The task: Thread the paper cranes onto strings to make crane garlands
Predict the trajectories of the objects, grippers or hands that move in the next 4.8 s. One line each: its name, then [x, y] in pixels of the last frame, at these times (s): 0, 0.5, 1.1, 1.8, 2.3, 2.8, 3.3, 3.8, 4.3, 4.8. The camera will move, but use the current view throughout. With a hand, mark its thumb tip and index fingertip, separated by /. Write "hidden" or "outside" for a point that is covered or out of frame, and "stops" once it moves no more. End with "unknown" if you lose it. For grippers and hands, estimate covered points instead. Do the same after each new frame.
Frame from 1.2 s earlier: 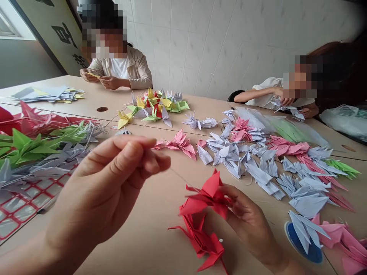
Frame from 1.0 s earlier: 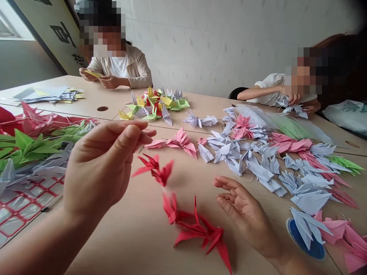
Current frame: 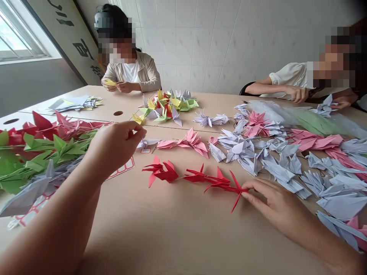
string of red paper cranes: [195, 176] [204, 180] [206, 180] [201, 182] [196, 182] [208, 182] [210, 182] [208, 183] [212, 186] [215, 189]
left hand: [142, 133]/[141, 139] [159, 150]/[157, 144] [168, 180]/[180, 165] [162, 186]/[165, 181] [167, 180]/[174, 171] [199, 187]/[211, 188] [188, 180]/[199, 188] [197, 187]/[207, 186] [204, 196]/[213, 196] [208, 203]/[220, 204]
right hand: [244, 191]/[243, 195] [254, 190]/[253, 195] [256, 191]/[251, 195] [184, 181]/[182, 182] [219, 178]/[212, 168] [252, 190]/[239, 179] [254, 191]/[248, 193] [245, 190]/[238, 181] [231, 193]/[221, 182] [245, 192]/[231, 186]

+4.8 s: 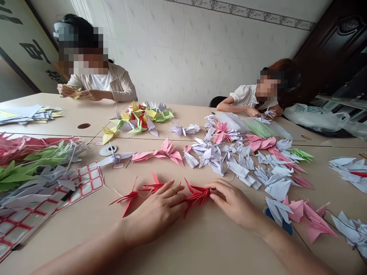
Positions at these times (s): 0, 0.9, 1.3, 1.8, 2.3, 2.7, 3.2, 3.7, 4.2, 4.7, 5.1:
string of red paper cranes: [189, 196] [191, 192] [184, 186] [189, 186] [190, 189] [189, 189] [192, 189] stops
left hand: [183, 211]/[194, 209] [200, 182]/[193, 169] [189, 173]/[183, 177] [193, 179]/[186, 175] [196, 186]/[195, 174] [197, 181]/[195, 176] [202, 191]/[201, 180] [201, 188]/[199, 179] [202, 184]/[197, 181] [204, 190]/[199, 186] [202, 181]/[198, 181]
right hand: [214, 193]/[203, 190] [209, 183]/[205, 178] [201, 174]/[196, 178] [205, 174]/[203, 179] [206, 177]/[202, 182] [206, 178]/[204, 185] [203, 182]/[206, 190] [203, 184]/[207, 190] [202, 184]/[206, 188] [199, 193]/[195, 182] [204, 182]/[202, 187]

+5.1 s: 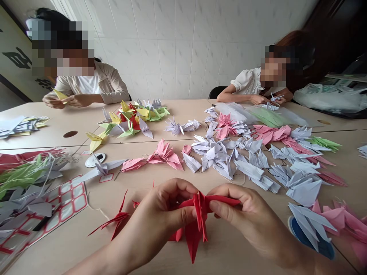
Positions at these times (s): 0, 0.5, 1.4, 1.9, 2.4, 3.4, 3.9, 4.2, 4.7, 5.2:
string of red paper cranes: [192, 215] [193, 219] [195, 214] [193, 215] [190, 208] [169, 209] [169, 201] [177, 194] [192, 202] [193, 205]
left hand: [205, 204]/[199, 199] [202, 209]/[196, 198] [207, 211]/[194, 203] [200, 202]/[192, 192] [187, 191]/[184, 182] unknown
right hand: [208, 203]/[206, 208] [210, 199]/[214, 210] [205, 204]/[210, 215] [209, 193]/[209, 205] [216, 181]/[209, 194] [217, 182]/[214, 182] [218, 188]/[215, 199] [203, 208]/[201, 225] [216, 193]/[207, 188] [211, 191]/[205, 198]

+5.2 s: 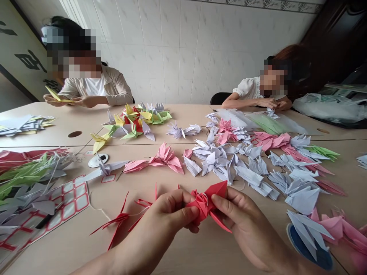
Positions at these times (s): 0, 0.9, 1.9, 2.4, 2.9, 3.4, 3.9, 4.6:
string of red paper cranes: [194, 208] [191, 211] [194, 206] [191, 208] [194, 212] [191, 208] [189, 209] [185, 221]
left hand: [200, 207]/[200, 216] [208, 210]/[202, 219] [205, 209]/[204, 198] [189, 184]/[191, 187] [195, 213]/[196, 187] [186, 188]/[184, 175] [182, 185]/[181, 177] [188, 196]/[187, 188]
right hand: [212, 195]/[205, 201] [206, 207]/[199, 201] [208, 200]/[202, 198] [211, 196]/[206, 196] [217, 196]/[211, 191] [214, 196]/[208, 202] [209, 195]/[209, 213] [204, 218]/[193, 208]

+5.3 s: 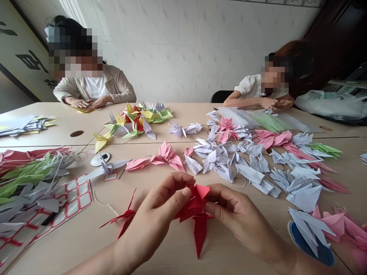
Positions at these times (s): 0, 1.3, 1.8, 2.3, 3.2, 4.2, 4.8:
string of red paper cranes: [192, 208] [197, 209] [199, 212] [198, 212] [196, 208] [197, 212] [198, 212]
left hand: [188, 187]/[194, 183] [198, 197]/[198, 185] [198, 202]/[201, 189] [209, 217]/[209, 201] [203, 205]/[203, 193] [199, 209]/[205, 208] [205, 207]/[201, 190]
right hand: [204, 203]/[195, 195] [212, 191]/[203, 190] [209, 196]/[203, 202] [203, 211]/[203, 214] [205, 202]/[197, 199] [223, 200]/[212, 196] [207, 202]/[200, 199]

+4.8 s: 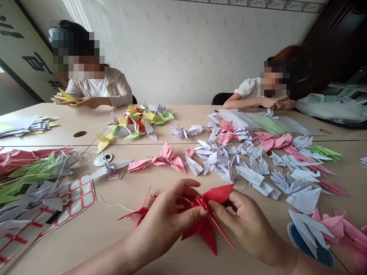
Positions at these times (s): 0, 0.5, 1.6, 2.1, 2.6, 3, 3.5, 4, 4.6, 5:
string of red paper cranes: [200, 212] [203, 215] [204, 208] [209, 212] [206, 211] [213, 206] [207, 210] [187, 220] [195, 224] [205, 212]
left hand: [206, 207]/[202, 191] [206, 206]/[203, 211] [204, 203]/[192, 198] [210, 212]/[198, 208] [192, 186]/[193, 193] [197, 221]/[206, 193] [193, 195]/[194, 172] [187, 185]/[193, 181] [198, 192]/[197, 194] [205, 202]/[202, 198]
right hand: [208, 202]/[201, 199] [209, 203]/[210, 213] [216, 194]/[210, 197] [219, 203]/[215, 201] [222, 193]/[215, 191] [227, 184]/[228, 190] [238, 186]/[240, 187] [223, 178]/[218, 170] [209, 197]/[211, 207] [212, 193]/[211, 199]

